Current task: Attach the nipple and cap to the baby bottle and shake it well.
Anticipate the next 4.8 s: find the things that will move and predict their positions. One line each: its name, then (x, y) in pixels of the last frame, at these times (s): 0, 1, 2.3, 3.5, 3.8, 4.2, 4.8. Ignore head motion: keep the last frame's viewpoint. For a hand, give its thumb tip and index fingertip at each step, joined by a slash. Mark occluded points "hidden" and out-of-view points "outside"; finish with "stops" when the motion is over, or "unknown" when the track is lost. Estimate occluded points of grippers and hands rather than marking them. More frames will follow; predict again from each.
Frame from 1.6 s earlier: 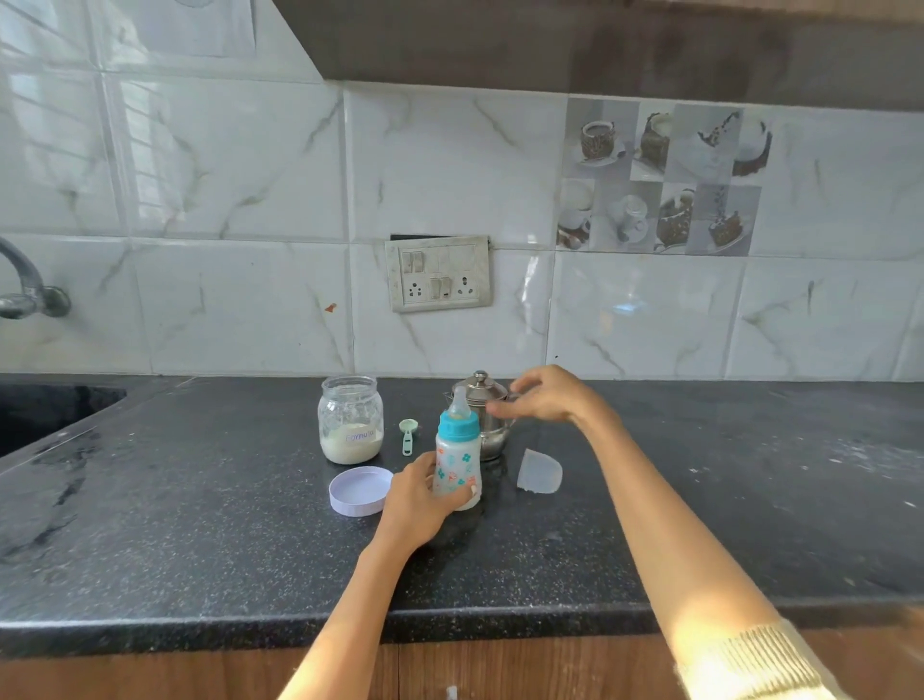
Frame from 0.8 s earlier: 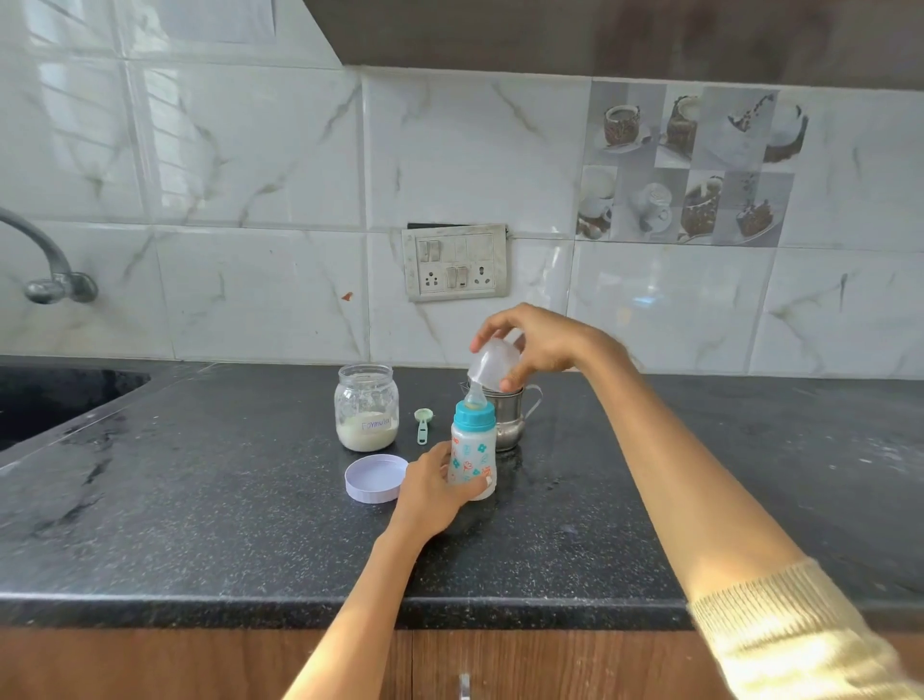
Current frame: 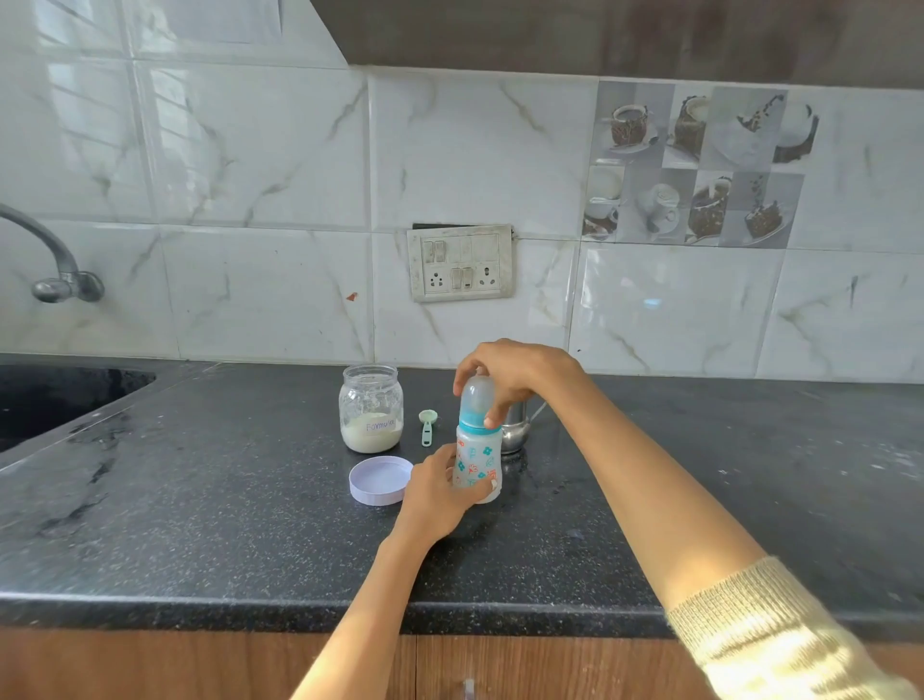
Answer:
right hand: (487, 428)/(459, 391) (494, 421)/(459, 404) (467, 395)/(480, 379) (448, 403)/(477, 383) (444, 382)/(492, 372) (461, 404)/(465, 377) (465, 402)/(494, 366)

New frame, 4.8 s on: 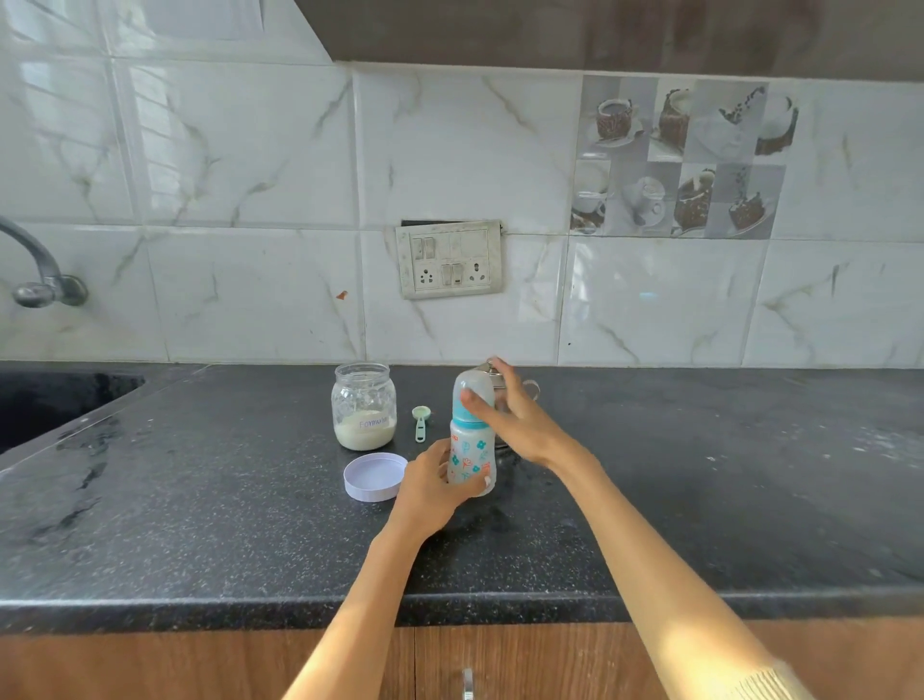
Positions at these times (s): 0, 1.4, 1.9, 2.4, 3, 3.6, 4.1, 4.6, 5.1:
baby bottle with teal collar: (472, 449) (466, 449) (480, 436) (485, 425) (480, 444) (482, 419) (488, 424) (482, 438) (484, 429)
clear plastic bottle cap: (474, 391) (462, 389) (481, 378) (498, 368) (476, 386) (500, 362) (498, 366) (479, 380) (489, 371)
left hand: (490, 482)/(462, 443) (496, 501)/(454, 453) (496, 499)/(446, 447) (494, 499)/(437, 443) (494, 498)/(439, 442) (496, 499)/(447, 447) (495, 499)/(440, 442) stops
right hand: (457, 396)/(485, 360) (453, 460)/(454, 433) (465, 448)/(467, 422) (469, 438)/(472, 416) (473, 450)/(469, 427) (472, 432)/(471, 412) stops

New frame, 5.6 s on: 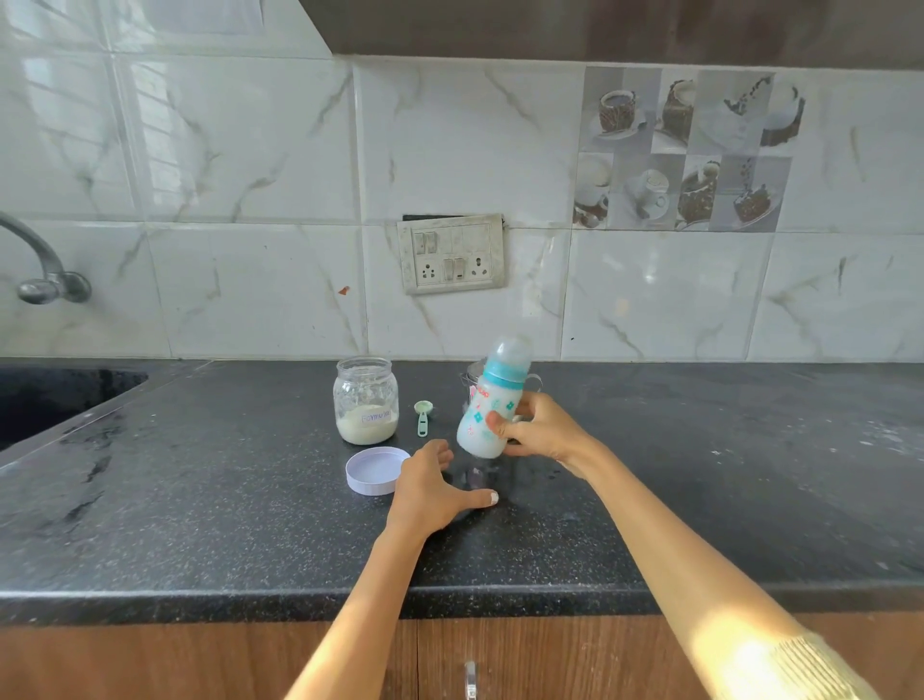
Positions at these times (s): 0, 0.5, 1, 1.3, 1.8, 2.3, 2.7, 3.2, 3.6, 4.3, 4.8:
baby bottle with teal collar: (491, 413) (484, 432) (480, 424) (485, 418) (484, 427) (473, 446) (476, 446) (475, 444) (489, 445) (576, 407) (577, 403)
clear plastic bottle cap: (510, 357) (488, 373) (476, 368) (500, 363) (479, 370) (471, 388) (477, 388) (476, 387) (489, 388) (580, 361) (581, 360)
left hand: (497, 492)/(442, 438) (497, 492)/(442, 437) (496, 492)/(443, 437) (497, 492)/(445, 439) (497, 492)/(444, 437) (483, 483)/(463, 441) (487, 485)/(464, 443) (484, 487)/(463, 441) (483, 491)/(446, 442) stops
right hand: (481, 423)/(482, 405) (478, 437)/(477, 415) (472, 426)/(471, 406) (478, 428)/(476, 407) (483, 428)/(477, 405) (464, 451)/(467, 417) (471, 462)/(473, 424) (479, 496)/(480, 439) (475, 471)/(490, 434) (568, 429)/(577, 408) (580, 429)/(608, 412)

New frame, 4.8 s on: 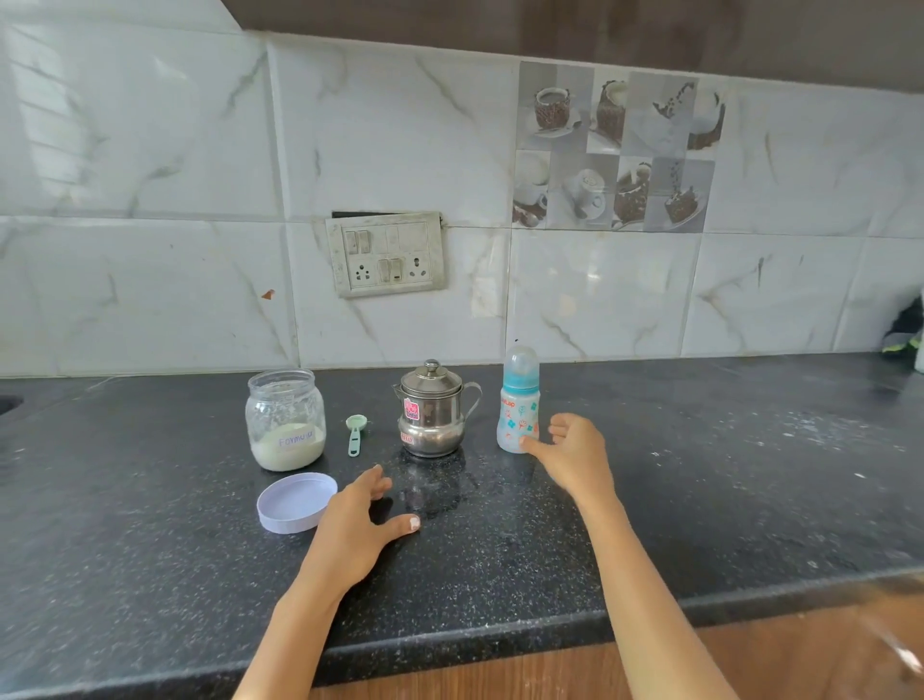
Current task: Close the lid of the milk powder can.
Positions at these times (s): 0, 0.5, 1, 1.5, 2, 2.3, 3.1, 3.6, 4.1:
lavender jar lid: (296, 502) (296, 502) (307, 498) (310, 496) (329, 375) (278, 382) (282, 385) (286, 387) (291, 387)
left hand: (418, 521)/(378, 460) (374, 520)/(386, 512) (267, 461)/(220, 445) (319, 430)/(269, 412) (308, 444)/(267, 417) (304, 448)/(265, 421) (313, 459)/(268, 416) (318, 453)/(268, 419) (319, 454)/(262, 420)
right hand: (522, 440)/(550, 420) (337, 448)/(332, 438) (274, 527)/(314, 478) (288, 502)/(330, 446) (286, 391)/(349, 329) (249, 406)/(255, 370) (299, 401)/(238, 394) (254, 406)/(241, 383) (244, 402)/(285, 363)

